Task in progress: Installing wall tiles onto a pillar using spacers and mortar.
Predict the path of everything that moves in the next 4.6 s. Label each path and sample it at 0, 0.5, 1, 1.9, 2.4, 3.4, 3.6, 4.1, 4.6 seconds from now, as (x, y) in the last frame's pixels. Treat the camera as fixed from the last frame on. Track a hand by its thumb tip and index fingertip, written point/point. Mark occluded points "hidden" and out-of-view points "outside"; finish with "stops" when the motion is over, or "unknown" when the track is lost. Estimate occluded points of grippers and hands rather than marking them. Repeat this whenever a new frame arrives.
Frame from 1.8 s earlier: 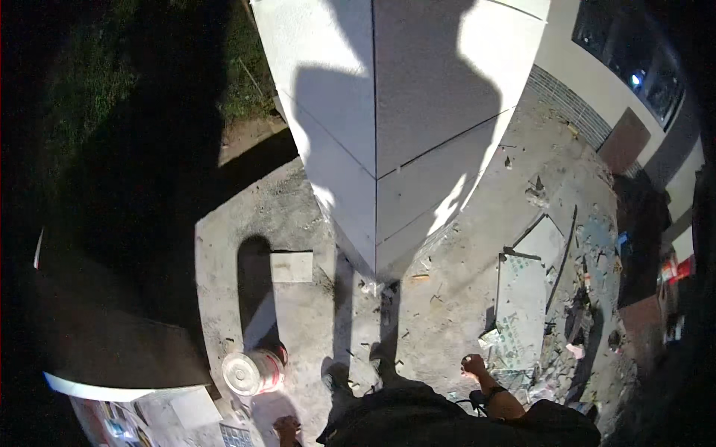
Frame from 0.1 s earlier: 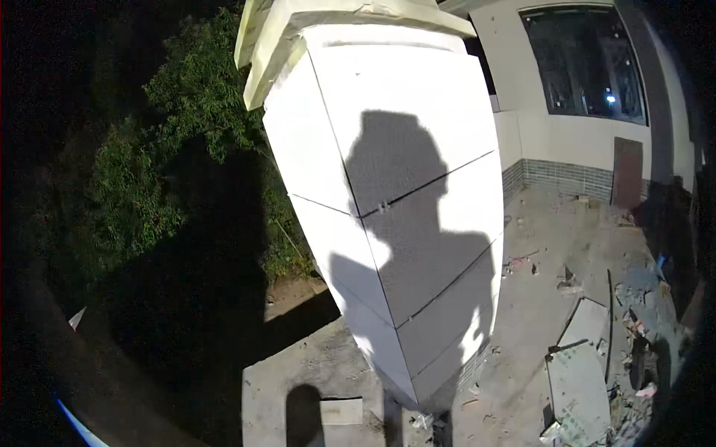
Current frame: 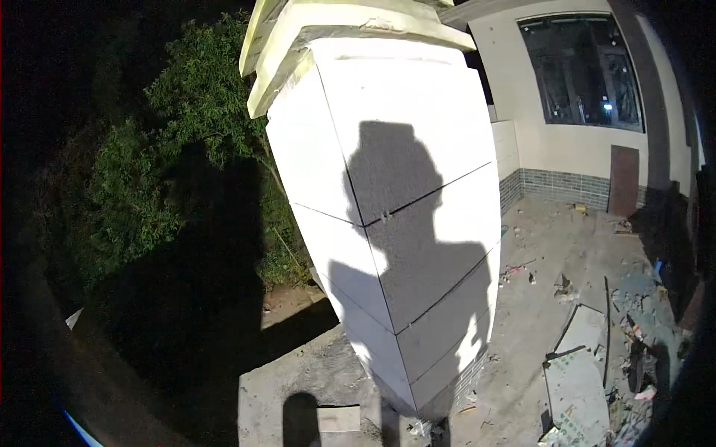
left hand: (329, 445)/(332, 445) (329, 436)/(333, 436) (321, 439)/(327, 440) (307, 445)/(315, 446) outside unknown
right hand: outside outside (371, 208)/(401, 205) (353, 134)/(374, 141) (402, 259)/(393, 244) outside outside unknown

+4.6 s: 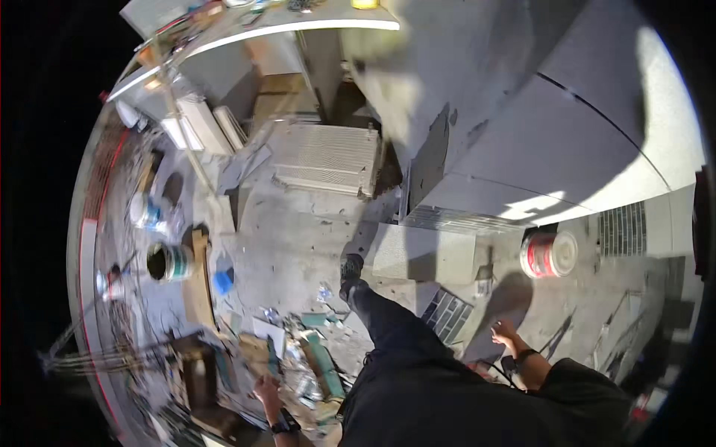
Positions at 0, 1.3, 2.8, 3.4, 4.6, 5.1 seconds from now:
left hand: (266, 374)/(270, 375) (385, 214)/(386, 215) (398, 201)/(400, 205) stops
right hand: (488, 332)/(491, 332) (392, 251)/(395, 252) (398, 224)/(400, 222) (399, 223)/(400, 221) (403, 222)/(403, 220) (396, 224)/(397, 223)

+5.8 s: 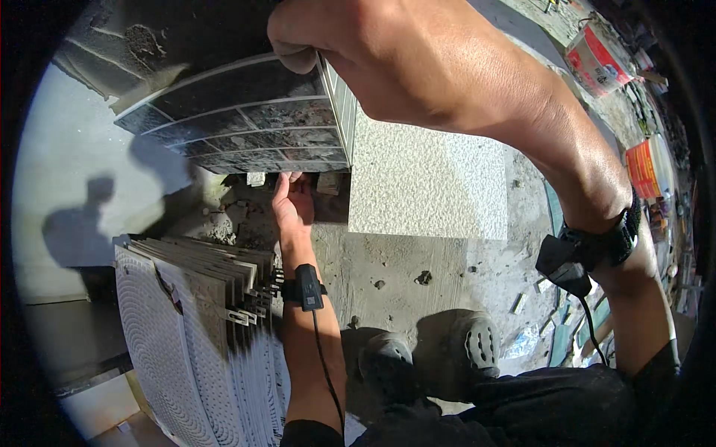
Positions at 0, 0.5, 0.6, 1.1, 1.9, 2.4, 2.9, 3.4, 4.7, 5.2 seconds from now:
left hand: (280, 173)/(287, 171) (285, 176)/(294, 170) (292, 173)/(301, 167) (281, 170)/(300, 166) (279, 169)/(303, 170) (288, 166)/(310, 165) (276, 191)/(290, 187) (266, 179)/(289, 174) (273, 176)/(297, 174) (277, 207)/(280, 219)
right hand: (356, 57)/(340, 44) (339, 51)/(321, 47) (337, 46)/(323, 41) (280, 41)/(278, 25) (287, 32)/(282, 22) (314, 65)/(314, 42) (472, 192)/(473, 182) (482, 217)/(479, 213) (475, 217)/(475, 214) (469, 224)/(471, 217)

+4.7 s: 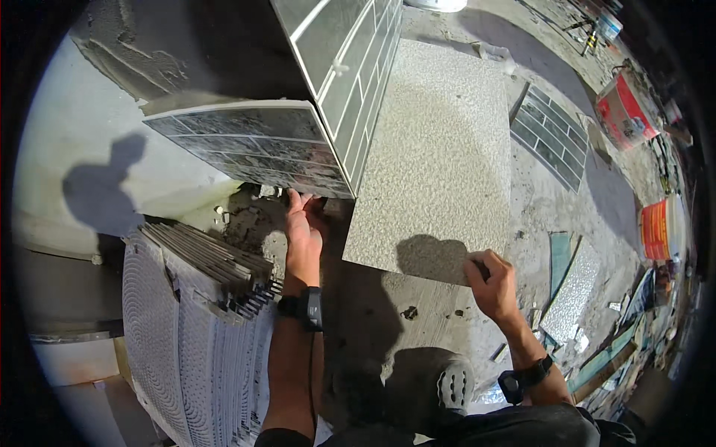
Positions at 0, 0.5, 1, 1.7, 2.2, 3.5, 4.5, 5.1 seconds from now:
clear plastic box of tile spacers: (494, 56) (494, 56) (494, 56) (494, 56) (494, 56) (575, 139) (518, 290) (516, 288)
left hand: (289, 190)/(312, 191) (289, 218)/(290, 229) (319, 270)/(312, 271) (340, 316)/(337, 299) (334, 338)/(328, 315) (332, 343)/(333, 335) (340, 309)/(337, 302) (331, 310)/(327, 305)
right hand: (470, 266)/(472, 262) (463, 272)/(466, 265) (481, 311)/(485, 306) (511, 290)/(515, 288) (542, 138)/(544, 140) (588, 181)/(584, 164) (521, 290)/(527, 276) (525, 286)/(525, 284)

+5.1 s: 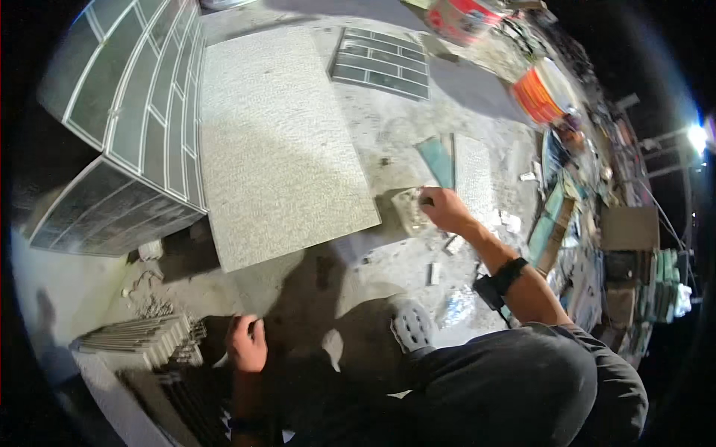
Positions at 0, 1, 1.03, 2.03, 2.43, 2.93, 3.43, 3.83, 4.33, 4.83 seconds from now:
clear plastic box of tile spacers: (412, 210) (430, 211) stops
left hand: (260, 322)/(255, 319) (270, 311)/(265, 309) (269, 312)/(264, 309) (271, 308)/(264, 305) (248, 297)/(243, 294) (252, 298)/(248, 296) (249, 303)/(244, 299) (236, 297)/(231, 283) (233, 286)/(228, 284) (259, 300)/(252, 295)
right hand: (424, 205)/(424, 203) (448, 206)/(437, 194) (448, 206)/(437, 196) (442, 209)/(441, 204) (461, 180)/(460, 177) (442, 203)/(443, 198) (470, 56)/(460, 52) (228, 279)/(234, 271) (213, 285)/(214, 287) (179, 263)/(179, 252)

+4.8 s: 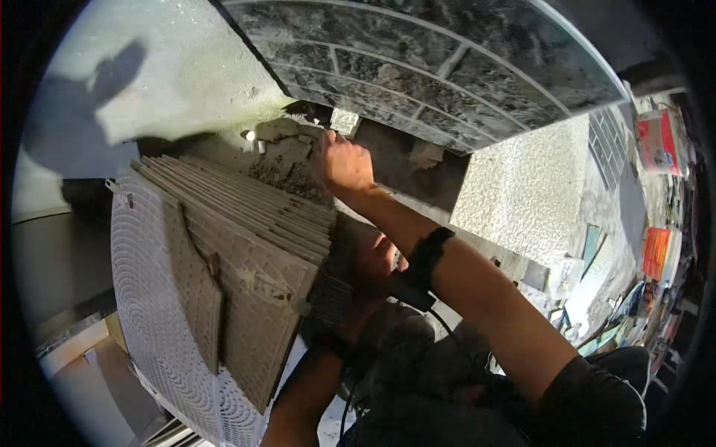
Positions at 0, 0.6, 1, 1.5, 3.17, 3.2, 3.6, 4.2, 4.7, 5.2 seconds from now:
small tile shard shim: hidden (350, 194) (445, 188) (421, 210) hidden hidden hidden hidden hidden hidden
left hand: (403, 252)/(399, 242) (396, 257)/(391, 252) (433, 236)/(423, 206) (401, 218)/(401, 213) (413, 161)/(396, 144) (416, 158)/(400, 141) (416, 162)/(403, 144) (410, 205)/(386, 183) (452, 199)/(450, 187) (437, 197)/(429, 184)
right hand: (327, 152)/(332, 140) (353, 199)/(356, 215) (468, 179)/(455, 198) (458, 204)/(445, 206) (465, 182)/(450, 164) (468, 180)/(452, 163) (477, 177)/(458, 159) (468, 177)/(448, 163) (479, 177)/(455, 158) (479, 176)/(455, 157)

